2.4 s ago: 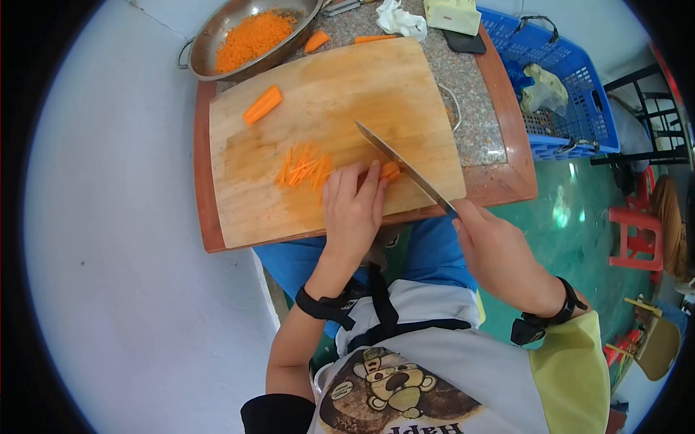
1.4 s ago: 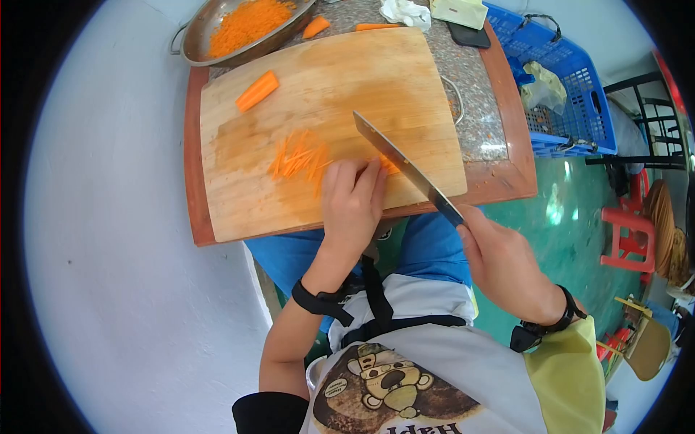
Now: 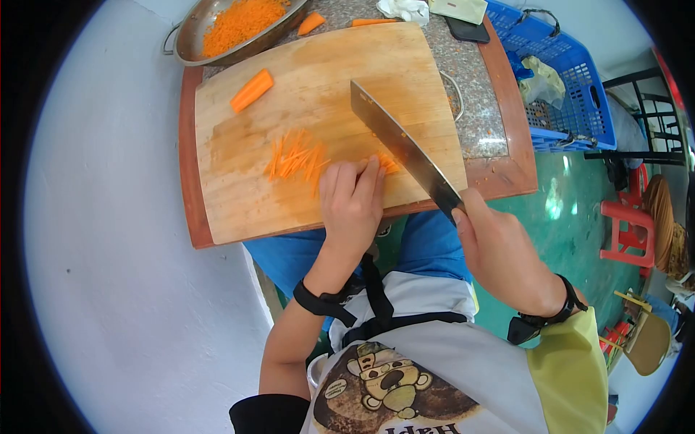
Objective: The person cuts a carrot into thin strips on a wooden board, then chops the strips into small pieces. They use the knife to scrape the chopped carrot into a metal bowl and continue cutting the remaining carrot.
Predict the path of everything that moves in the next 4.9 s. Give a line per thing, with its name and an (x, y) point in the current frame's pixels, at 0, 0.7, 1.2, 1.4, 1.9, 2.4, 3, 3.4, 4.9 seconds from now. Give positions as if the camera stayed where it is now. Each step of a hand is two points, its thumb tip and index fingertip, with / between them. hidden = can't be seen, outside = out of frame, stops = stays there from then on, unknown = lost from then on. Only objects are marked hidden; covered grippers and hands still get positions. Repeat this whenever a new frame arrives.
steel cleaver: (410, 154) (401, 158) (415, 143) (431, 146) (432, 155) (409, 166) (390, 164) (398, 147) (389, 138)
right hand: (458, 221)/(469, 214) (454, 225)/(461, 216) (452, 181)/(457, 176) (473, 189)/(480, 194) (476, 208)/(483, 207) (457, 228)/(463, 223) (452, 236)/(452, 223) (454, 223)/(460, 212) (449, 211)/(454, 203)

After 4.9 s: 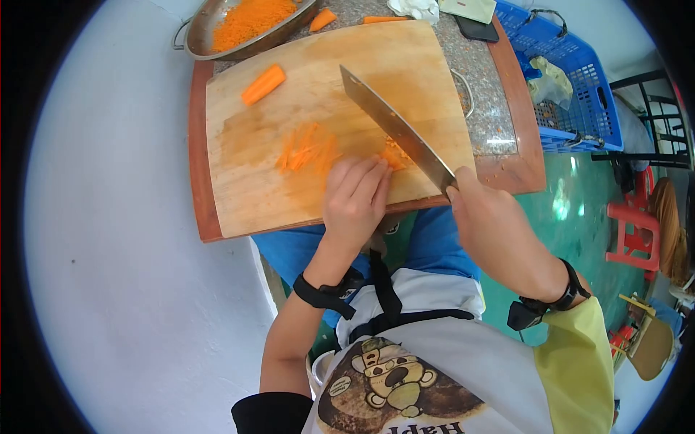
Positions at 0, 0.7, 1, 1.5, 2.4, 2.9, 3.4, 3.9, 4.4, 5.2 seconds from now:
steel cleaver: (402, 132) (405, 146) (399, 149) (391, 150) (391, 152) (395, 139) (402, 152) (400, 152) (391, 155) (396, 150)
right hand: (460, 206)/(465, 198) (459, 212)/(468, 208) (459, 216)/(467, 210) (455, 212)/(457, 203) (460, 219)/(462, 210) (452, 200)/(456, 191) (459, 210)/(468, 208) (460, 216)/(467, 212) (448, 221)/(451, 213) (450, 209)/(461, 206)

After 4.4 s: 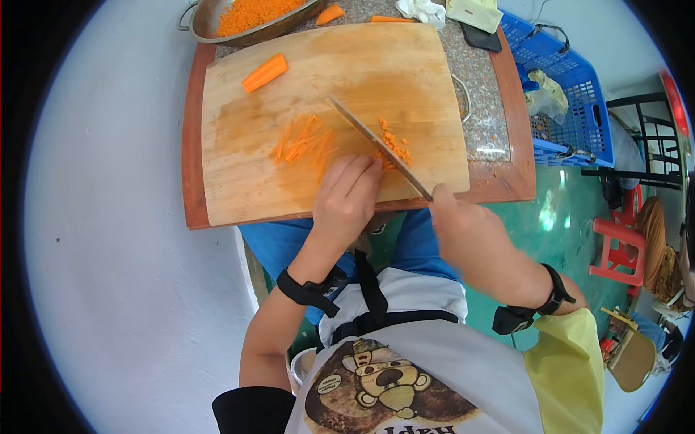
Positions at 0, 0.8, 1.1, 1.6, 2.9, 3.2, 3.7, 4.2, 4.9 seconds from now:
steel cleaver: (388, 153) (393, 148) (388, 149) (398, 135) (389, 136) (389, 146) (392, 147) (387, 149) (403, 141)
right hand: (439, 222)/(443, 214) (443, 210)/(453, 208) (441, 213)/(450, 209) (440, 191)/(450, 191) (441, 207)/(445, 199) (441, 213)/(449, 209) (439, 210)/(449, 209) (441, 214)/(449, 210) (447, 194)/(457, 193)

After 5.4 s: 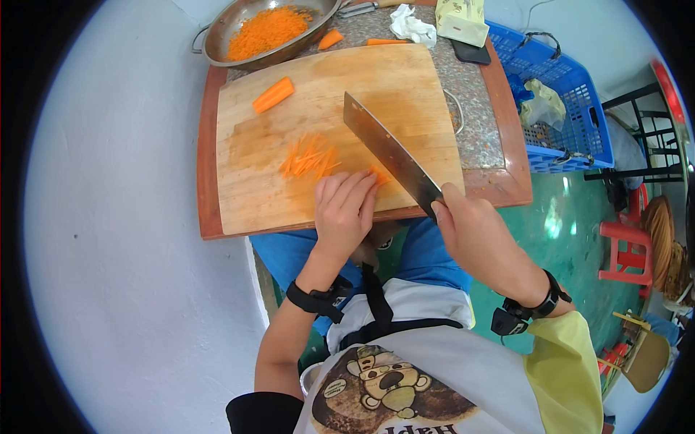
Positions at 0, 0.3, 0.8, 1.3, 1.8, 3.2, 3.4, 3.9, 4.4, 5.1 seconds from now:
steel cleaver: (395, 157) (391, 162) (387, 163) (385, 162) (404, 146) (391, 164) (397, 161) (396, 159) (391, 162) (405, 143)
right hand: (438, 210)/(448, 207) (436, 214)/(448, 213) (436, 215)/(444, 213) (435, 215)/(440, 209) (446, 194)/(459, 194) (439, 215)/(444, 211) (438, 211)/(451, 211) (438, 206)/(451, 209) (435, 209)/(448, 212) (447, 191)/(460, 192)

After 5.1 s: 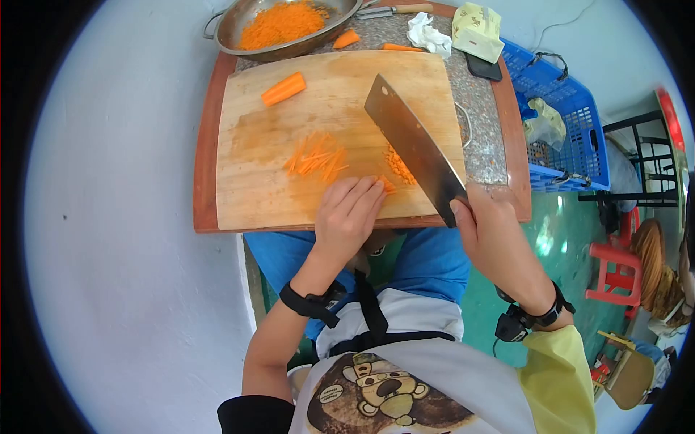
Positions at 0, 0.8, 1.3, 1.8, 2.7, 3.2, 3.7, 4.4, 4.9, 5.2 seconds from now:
steel cleaver: (419, 152) (404, 178) (401, 178) (395, 181) (411, 174) (399, 183) (421, 169) (402, 182) (411, 172) (408, 172)
right hand: (457, 204)/(469, 206) (444, 235)/(456, 234) (442, 238)/(453, 237) (441, 243)/(447, 238) (453, 236)/(463, 232) (452, 247)/(454, 236) (460, 222)/(468, 222) (451, 242)/(456, 234) (455, 229)/(462, 225) (452, 233)/(461, 231)

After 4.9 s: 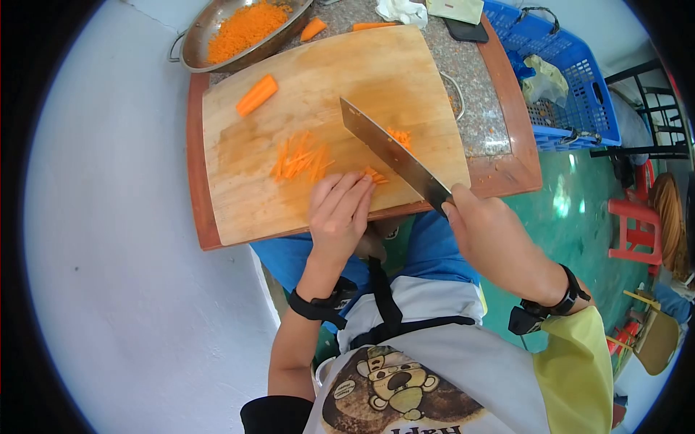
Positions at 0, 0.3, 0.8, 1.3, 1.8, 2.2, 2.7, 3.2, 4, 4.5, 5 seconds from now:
steel cleaver: (399, 158) (393, 160) (385, 172) (377, 171) (383, 155) (376, 165) (371, 170) (378, 161) (378, 162) (367, 157) (369, 150)
right hand: (455, 214)/(462, 209) (450, 220)/(460, 216) (452, 232)/(453, 223) (442, 234)/(439, 216) (449, 217)/(455, 210) (442, 227)/(448, 217) (429, 235)/(434, 221) (439, 217)/(443, 208) (440, 229)/(445, 219) (411, 218)/(421, 212) (431, 214)/(432, 204)

